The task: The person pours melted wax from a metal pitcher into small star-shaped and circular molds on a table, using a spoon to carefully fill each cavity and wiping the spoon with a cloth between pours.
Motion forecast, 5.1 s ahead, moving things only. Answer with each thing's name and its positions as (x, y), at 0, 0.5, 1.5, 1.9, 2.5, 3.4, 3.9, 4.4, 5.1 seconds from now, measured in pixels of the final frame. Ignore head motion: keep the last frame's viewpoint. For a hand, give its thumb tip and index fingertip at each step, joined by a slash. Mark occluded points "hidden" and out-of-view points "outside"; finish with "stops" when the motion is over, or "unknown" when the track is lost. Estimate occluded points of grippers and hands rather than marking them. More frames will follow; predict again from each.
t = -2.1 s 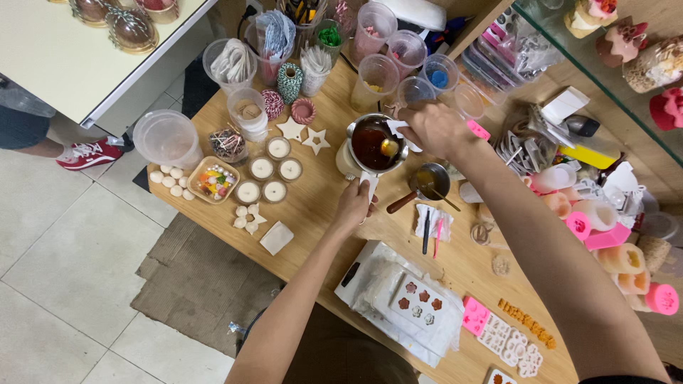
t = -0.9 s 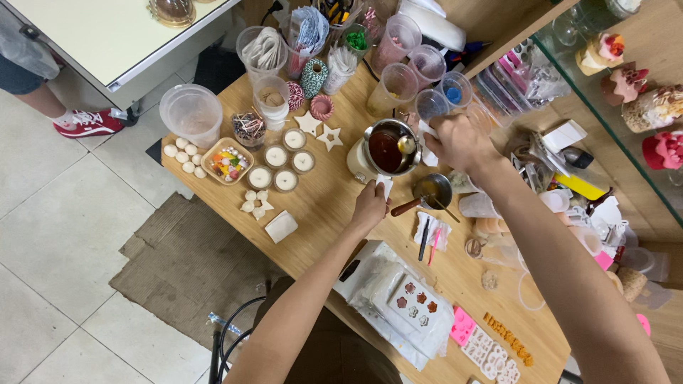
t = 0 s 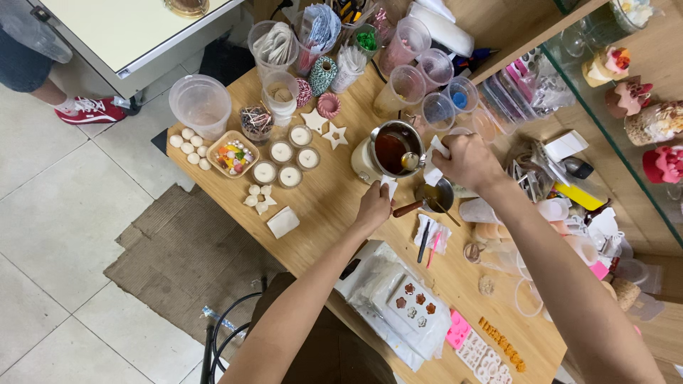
small metal spoon with tissue-wrapped handle: (414, 160) (409, 155) (417, 162) (412, 159) (411, 162) (411, 153) (409, 157) (405, 158) (417, 146)
left hand: (386, 185)/(388, 194) (388, 187)/(389, 191) (388, 186)/(389, 194) (387, 187)/(387, 190) (385, 185)/(388, 191) (382, 183)/(384, 189) (379, 179)/(380, 184) (377, 177)/(379, 181) (374, 179)/(375, 180)
right hand: (434, 156)/(446, 152) (442, 147)/(453, 150) (450, 160)/(465, 167) (438, 155)/(449, 156) (438, 157)/(447, 156) (439, 147)/(451, 148) (433, 152)/(444, 150) (430, 149)/(441, 147) (424, 143)/(432, 133)

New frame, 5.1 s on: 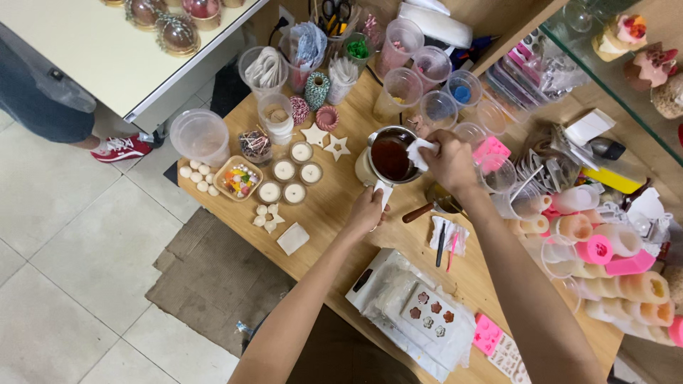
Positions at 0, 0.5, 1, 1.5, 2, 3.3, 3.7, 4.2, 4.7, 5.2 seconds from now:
small metal spoon with tissue-wrapped handle: (416, 154) (408, 153) (404, 156) (406, 153) (412, 148) (393, 147) (407, 146) (403, 149) (406, 153) (408, 152)
left hand: (380, 191)/(382, 191) (375, 192)/(380, 194) (377, 191)/(381, 197) (378, 190)/(390, 204) (383, 193)/(396, 207) (373, 187)/(382, 207) (372, 184)/(378, 202) (366, 178)/(369, 199) (360, 161)/(351, 189) (363, 152)/(344, 178)
right hand: (423, 150)/(430, 139) (411, 155)/(418, 141) (402, 159)/(402, 149) (412, 158)/(412, 144) (407, 163)/(415, 145) (397, 164)/(391, 146) (410, 165)/(403, 146) (411, 170)/(398, 152) (413, 172)/(403, 152) (414, 169)/(408, 152)

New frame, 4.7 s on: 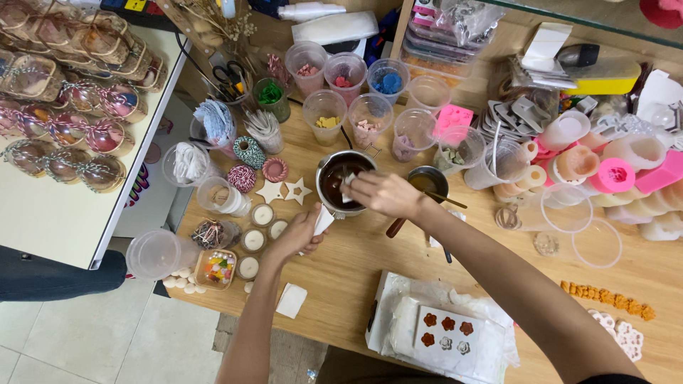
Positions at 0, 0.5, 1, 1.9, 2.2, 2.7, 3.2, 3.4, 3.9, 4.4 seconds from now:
left hand: (318, 204)/(324, 232) (315, 195)/(311, 227) (317, 193)/(311, 224) (317, 198)/(322, 212) (319, 199)/(326, 197) (318, 197)/(320, 215) (318, 196)/(321, 214) (321, 194)/(321, 216) (318, 194)/(321, 210) (317, 196)/(322, 209)
right hand: (365, 197)/(344, 185) (365, 193)/(349, 181) (353, 177)/(350, 166) (357, 182)/(346, 164) (353, 180)/(351, 171) (347, 190)/(338, 179) (359, 183)/(354, 172) (354, 186)/(354, 176) (346, 198)/(341, 190) (357, 191)/(351, 181)

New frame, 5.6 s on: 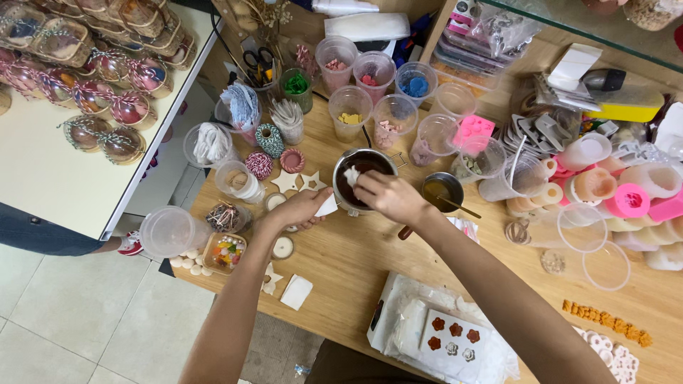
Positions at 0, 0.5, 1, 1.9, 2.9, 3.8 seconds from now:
metal pitcher with white handle: (363, 180) (364, 180) (365, 180) (365, 185) (368, 187) (451, 302)
small metal spoon with tissue-wrapped handle: (352, 176) (351, 183) (355, 195) (375, 180) (374, 179) (470, 310)
left hand: (331, 191)/(333, 204) (332, 191)/(331, 208) (333, 191)/(330, 213) (334, 195)/(337, 198) (341, 206)/(330, 231) (418, 348)/(403, 352)
right hand: (371, 198)/(360, 189) (374, 202)/(360, 196) (382, 210)/(364, 203) (379, 177)/(375, 164) (391, 170)/(388, 161) (508, 317)/(511, 313)

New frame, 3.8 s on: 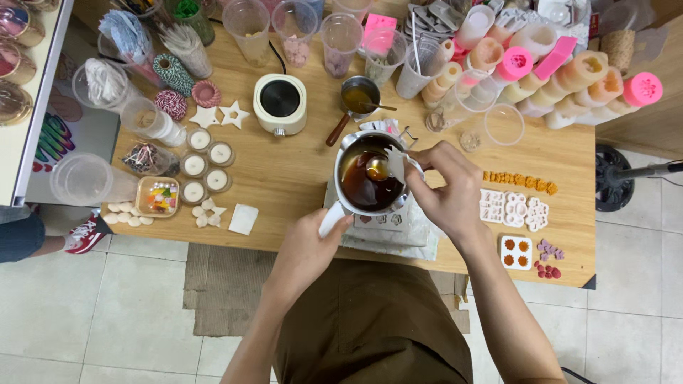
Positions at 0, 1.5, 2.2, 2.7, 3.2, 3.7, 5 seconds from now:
metal pitcher with white handle: (370, 174) (374, 182) (342, 180) (331, 180) (330, 179) (329, 180) (338, 179)
small metal spoon with tissue-wrapped handle: (382, 169) (392, 187) (394, 207) (388, 210) (387, 210) (387, 210) (397, 205)
left hand: (348, 218)/(340, 231) (353, 226)/(341, 236) (326, 224)/(316, 230) (316, 225)/(306, 239) (313, 225)/(305, 236) (315, 226)/(309, 242) (323, 226)/(310, 240)
right hand: (413, 164)/(414, 159) (430, 180)/(438, 188) (432, 202)/(440, 207) (421, 209)/(428, 215) (416, 216)/(422, 219) (413, 219)/(417, 220) (451, 205)/(457, 218)

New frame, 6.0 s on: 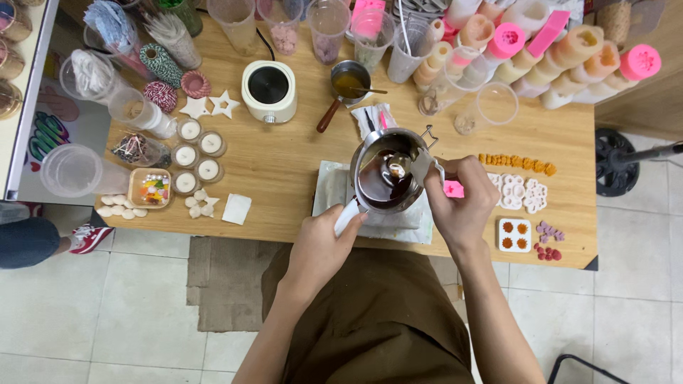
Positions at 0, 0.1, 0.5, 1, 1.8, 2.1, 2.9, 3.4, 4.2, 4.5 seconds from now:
metal pitcher with white handle: (390, 172) (391, 171) (390, 174) (346, 159) (316, 159) (318, 161) (321, 161) (328, 162) (343, 166) (373, 176)
small metal spoon with tissue-wrapped handle: (401, 169) (405, 170) (407, 172) (403, 192) (399, 195) (398, 196) (396, 197) (392, 198) (407, 187) (394, 170)
left hand: (364, 216)/(347, 229) (367, 214)/(351, 226) (363, 216)/(351, 226) (328, 204)/(319, 213) (306, 205)/(297, 222) (308, 206)/(301, 221) (312, 206)/(302, 224) (316, 208)/(308, 220) (327, 210)/(317, 221) (350, 219)/(341, 222)
right hand: (435, 167)/(444, 172) (437, 167)/(446, 173) (446, 166)/(455, 175) (443, 189)/(450, 199) (429, 205)/(436, 210) (428, 210)/(431, 209) (410, 227)/(408, 222) (400, 232)/(396, 233) (450, 208)/(456, 217) (429, 192)/(435, 195)

